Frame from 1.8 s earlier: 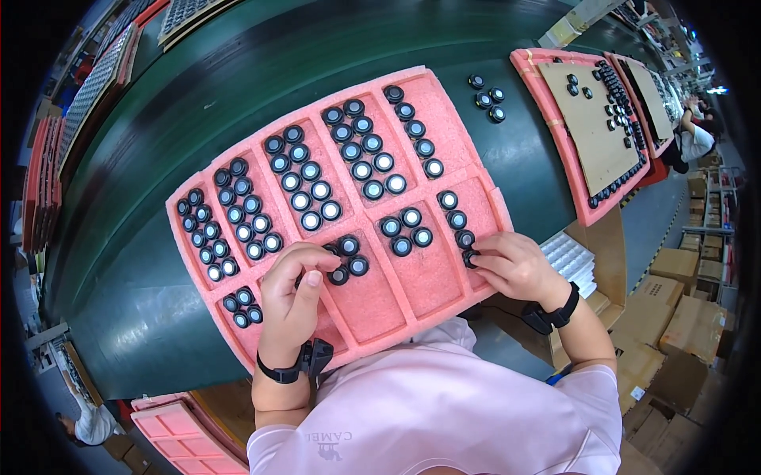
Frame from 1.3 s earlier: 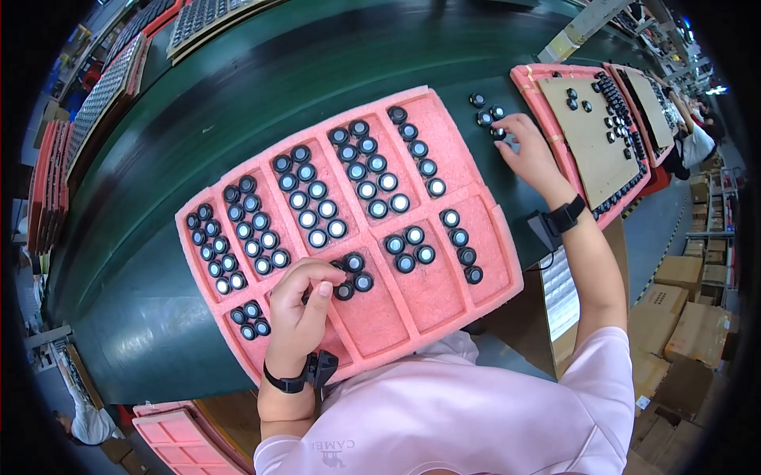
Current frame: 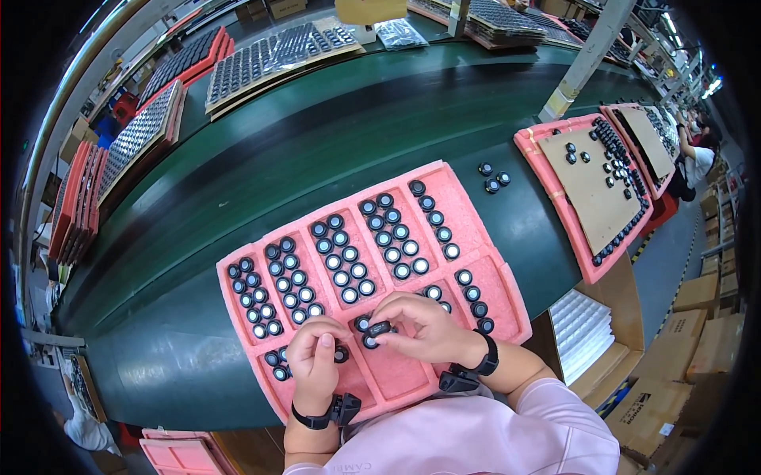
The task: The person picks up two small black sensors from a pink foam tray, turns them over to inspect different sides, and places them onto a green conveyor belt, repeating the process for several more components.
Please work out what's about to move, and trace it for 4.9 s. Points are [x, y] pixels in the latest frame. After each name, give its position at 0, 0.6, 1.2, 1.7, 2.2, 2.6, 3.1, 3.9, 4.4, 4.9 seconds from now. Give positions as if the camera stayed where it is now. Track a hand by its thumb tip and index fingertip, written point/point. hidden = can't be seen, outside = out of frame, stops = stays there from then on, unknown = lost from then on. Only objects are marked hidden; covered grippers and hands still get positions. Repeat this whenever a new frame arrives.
small round black sensor: [379, 329] [377, 333] [372, 337] [381, 331] [376, 337] [378, 337] [485, 327] [491, 339] stops
left hand: [330, 329]/[342, 333] [375, 343]/[363, 321] [385, 349]/[368, 321] [382, 344]/[367, 318] [374, 336]/[372, 314] [379, 338]/[375, 314] [366, 340]/[371, 323] [373, 339]/[379, 329] [377, 342]/[381, 337] outside/[477, 474]
right hand: [382, 341]/[372, 320] [390, 338]/[379, 326] [392, 337]/[383, 315] [386, 341]/[379, 321] [382, 338]/[372, 325] [380, 341]/[373, 326] [489, 336]/[489, 320] [504, 350]/[502, 343] [512, 236]/[508, 218] [511, 178]/[506, 162]

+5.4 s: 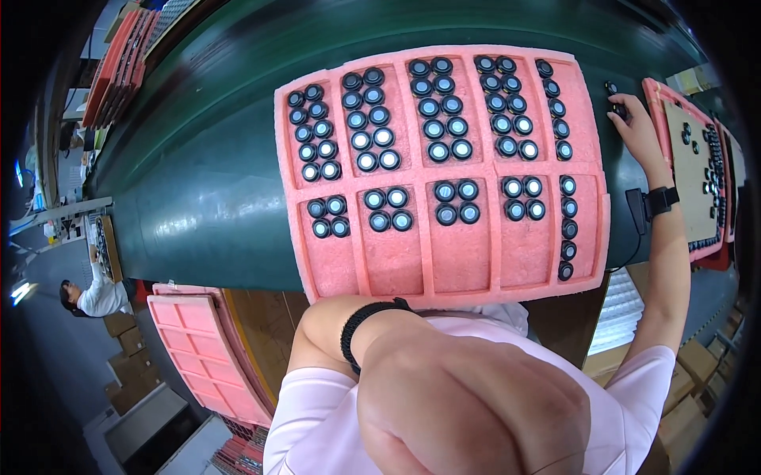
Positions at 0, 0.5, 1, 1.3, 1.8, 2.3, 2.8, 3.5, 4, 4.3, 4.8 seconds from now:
small round black sensor: [620, 110] [535, 202] [464, 204] [471, 211] [469, 220] [469, 227] [480, 220] [488, 212] [501, 210] [499, 212] [503, 216]
small round black sensor: [583, 154] [534, 209] [462, 216] [465, 225] [466, 234] [466, 241] [474, 234] [467, 223] [464, 214] [463, 212] [457, 217]
left hand: outside [524, 241]/[530, 214] [468, 219]/[461, 188] [473, 227]/[472, 194] [467, 240]/[478, 199] [464, 246]/[479, 207] [460, 236]/[488, 207] [469, 241]/[477, 195] [464, 234]/[468, 182] [466, 232]/[469, 184] [463, 228]/[464, 204]
right hand: [614, 115]/[613, 96] [550, 211]/[531, 174] [495, 192]/[459, 179] [495, 210]/[461, 194] [492, 221]/[458, 200] [486, 227]/[462, 206] [475, 256]/[470, 207] [483, 237]/[485, 187] [489, 239]/[499, 184] [493, 235]/[498, 192] [492, 230]/[500, 205]

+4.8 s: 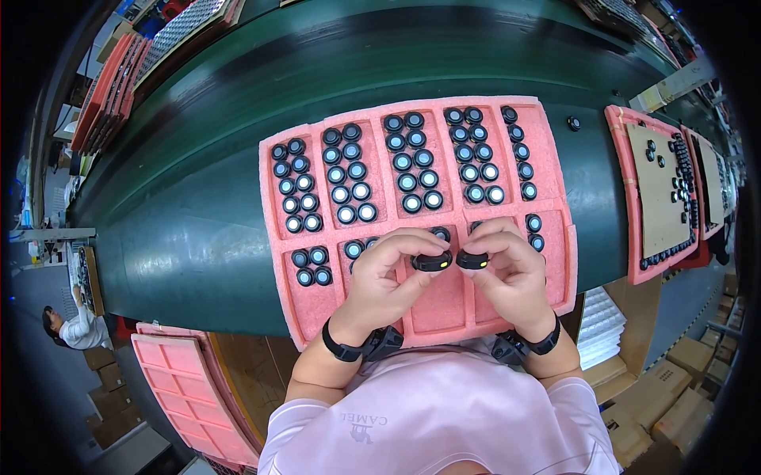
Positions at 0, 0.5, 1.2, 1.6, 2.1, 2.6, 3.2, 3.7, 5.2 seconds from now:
small round black sensor: [472, 259] [468, 267] [472, 270] [555, 232] [548, 219] stops
small round black sensor: [432, 261] [433, 269] [440, 274] [437, 272] [461, 273] [536, 263] [549, 240] stops
small round black sensor: [573, 122] [573, 122] [573, 122] [573, 122] [573, 122] [573, 122] [573, 122] [573, 122] [480, 256]
small round black sensor: [615, 93] [615, 93] [615, 93] [615, 93] [615, 93] [615, 93] [615, 93] [615, 93] [629, 268]
left hand: [437, 271]/[437, 251] [440, 280]/[438, 254] [441, 282]/[439, 264] [442, 284]/[440, 259] [462, 284]/[463, 260] [500, 285]/[515, 266] [461, 275]/[469, 258] [461, 277]/[469, 261] [456, 262]/[463, 249]
right hand: [464, 272]/[469, 249] [459, 281]/[465, 249] [461, 279]/[469, 260] [561, 243]/[562, 226] [554, 235]/[553, 221] [540, 274]/[542, 256] [557, 253]/[558, 246] [571, 183]/[570, 166] [488, 236]/[466, 218]

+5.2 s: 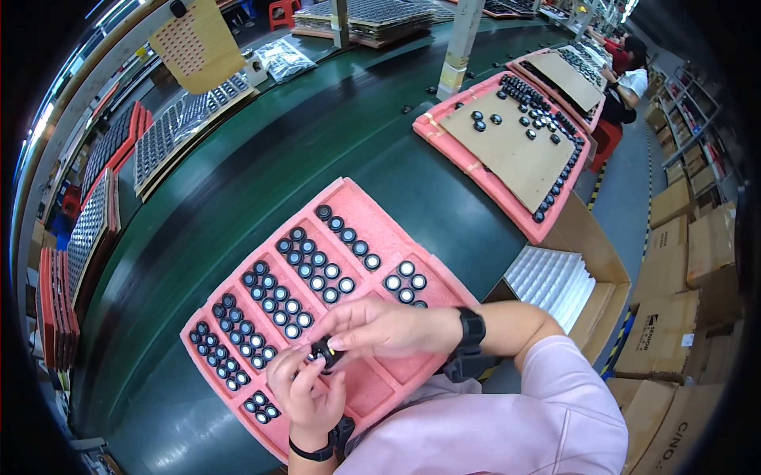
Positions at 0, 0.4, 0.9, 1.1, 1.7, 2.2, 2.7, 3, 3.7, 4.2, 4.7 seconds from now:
small round black sensor: [332, 353] [337, 373] [350, 364] [354, 367] [350, 373] [346, 366] [347, 366] [350, 365] [352, 368] [352, 369] [419, 307]
small round black sensor: [321, 350] [299, 381] [291, 390] [290, 394] [294, 393] [288, 388] [298, 387] [304, 387] [312, 386] [322, 383] [351, 362]
left hand: [325, 364]/[310, 359] [342, 376]/[315, 363] [339, 386]/[320, 370] [334, 388]/[321, 377] [335, 392]/[323, 382] [334, 394]/[297, 371] [339, 394]/[315, 377] [337, 386]/[316, 371] [339, 387]/[324, 378] [340, 385]/[328, 379] [365, 368]/[354, 350]
right hand: [328, 336]/[308, 333] [350, 372]/[330, 352] [355, 376]/[342, 358] [357, 376]/[345, 363] [355, 386]/[342, 369] [355, 380]/[340, 362] [357, 381]/[344, 364] [352, 375]/[341, 355] [351, 383]/[344, 364] [350, 381]/[345, 365] [428, 316]/[418, 305]

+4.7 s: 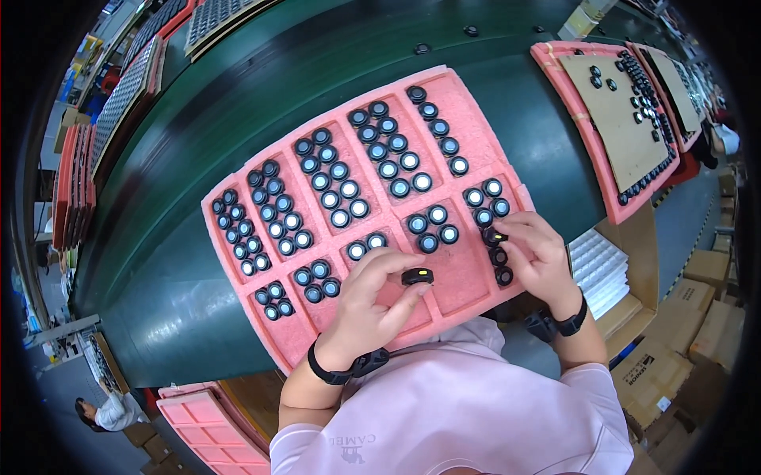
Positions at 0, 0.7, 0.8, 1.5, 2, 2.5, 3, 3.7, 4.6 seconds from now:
small round black sensor: [496, 236] [508, 226] stops
small round black sensor: [417, 277] [505, 266] [508, 264] [514, 245] stops
small round black sensor: [421, 49] [421, 49] [421, 49] [421, 49] [421, 49] [421, 49] [357, 56] [371, 69] [355, 357]
small round black sensor: [471, 31] [471, 31] [471, 31] [471, 31] [471, 31] [471, 31] [401, 30] [522, 97] [513, 96]
small round black sensor: [539, 28] [539, 28] [539, 28] [539, 28] [539, 28] [469, 29] hidden hidden [527, 108]
left hand: [422, 286]/[420, 261] [494, 275]/[508, 252] [494, 276]/[509, 252] [443, 271]/[453, 251] [348, 147]/[352, 144] [334, 79]/[328, 79] [341, 88]/[330, 83] [314, 126]/[312, 110] [356, 300]/[345, 290]
right hand: [504, 250]/[499, 233] [507, 278]/[513, 258] [511, 276]/[517, 255] [526, 258]/[524, 249] [520, 103]/[514, 85] [470, 40]/[459, 27] [396, 60]/[379, 54] [515, 113]/[505, 88] [436, 262]/[420, 239]

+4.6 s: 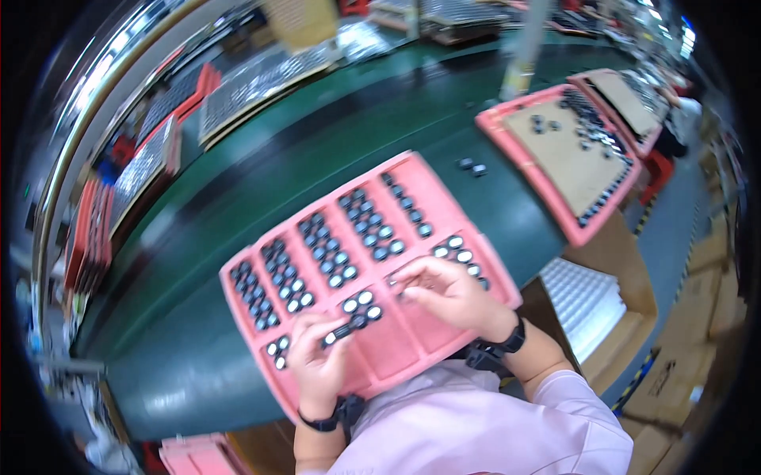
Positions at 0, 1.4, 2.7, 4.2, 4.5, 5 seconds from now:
small round black sensor: [339, 334] [363, 327] [488, 299] stops
small round black sensor: [465, 164] [465, 164] [465, 164] [414, 135] [410, 163] [400, 222]
small round black sensor: [470, 104] [470, 104] [470, 104] [470, 104] [403, 133] [399, 323]
left hand: [350, 334]/[340, 324] [372, 342]/[363, 324] [359, 333]/[361, 324] [361, 325]/[361, 315] [347, 329]/[351, 323] [368, 333]/[360, 314]
right hand: [408, 296]/[393, 280] [382, 336]/[368, 318] [502, 307]/[497, 297] [414, 139]/[408, 131] [388, 138]/[386, 131] [364, 312]/[344, 300]

